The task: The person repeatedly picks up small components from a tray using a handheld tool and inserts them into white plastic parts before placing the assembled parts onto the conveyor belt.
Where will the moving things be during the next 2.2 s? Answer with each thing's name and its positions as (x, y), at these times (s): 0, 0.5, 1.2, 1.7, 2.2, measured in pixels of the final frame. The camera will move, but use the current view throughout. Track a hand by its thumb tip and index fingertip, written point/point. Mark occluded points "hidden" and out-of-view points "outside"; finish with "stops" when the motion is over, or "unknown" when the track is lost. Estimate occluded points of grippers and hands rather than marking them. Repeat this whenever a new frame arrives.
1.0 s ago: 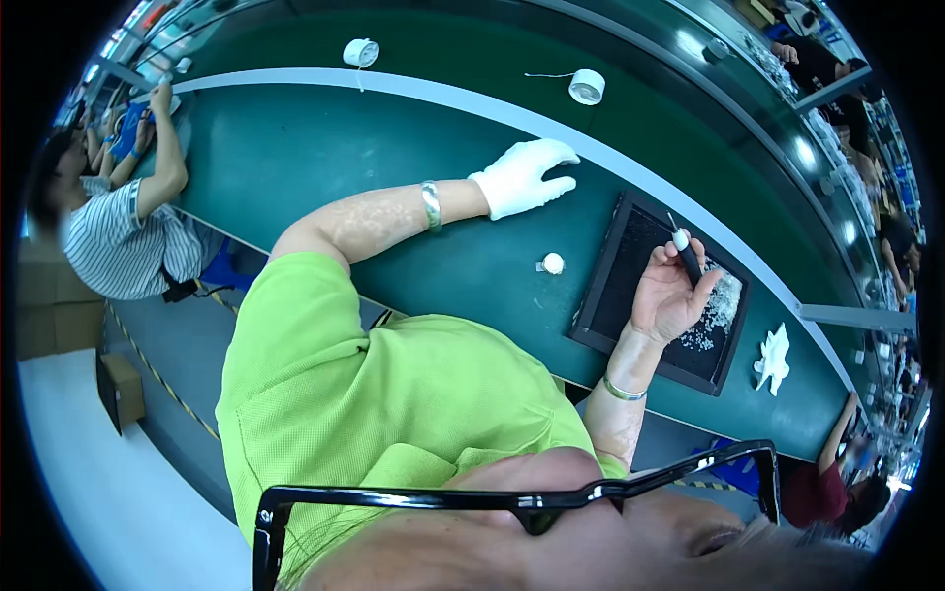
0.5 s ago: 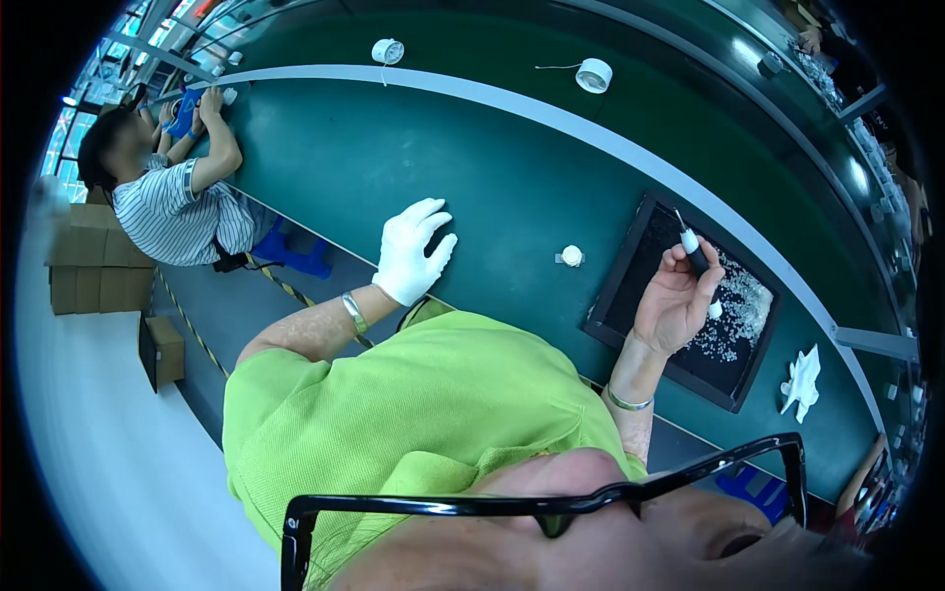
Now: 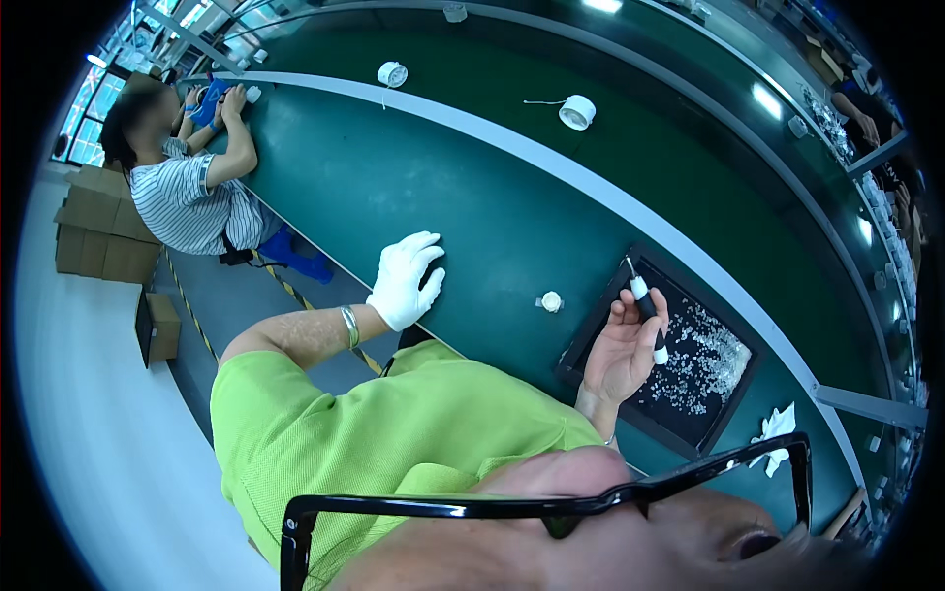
black and white screwdriver: (647, 310) (619, 319) (665, 335) (664, 411) (661, 415)
left hand: (438, 274)/(439, 253) (438, 283)/(441, 256) (447, 272)/(448, 254) (446, 266)/(446, 252) (463, 247)/(460, 225)
right hand: (663, 327)/(658, 292) (619, 330)/(622, 300) (655, 327)/(676, 313) (661, 397)/(680, 394) (655, 398)/(681, 402)

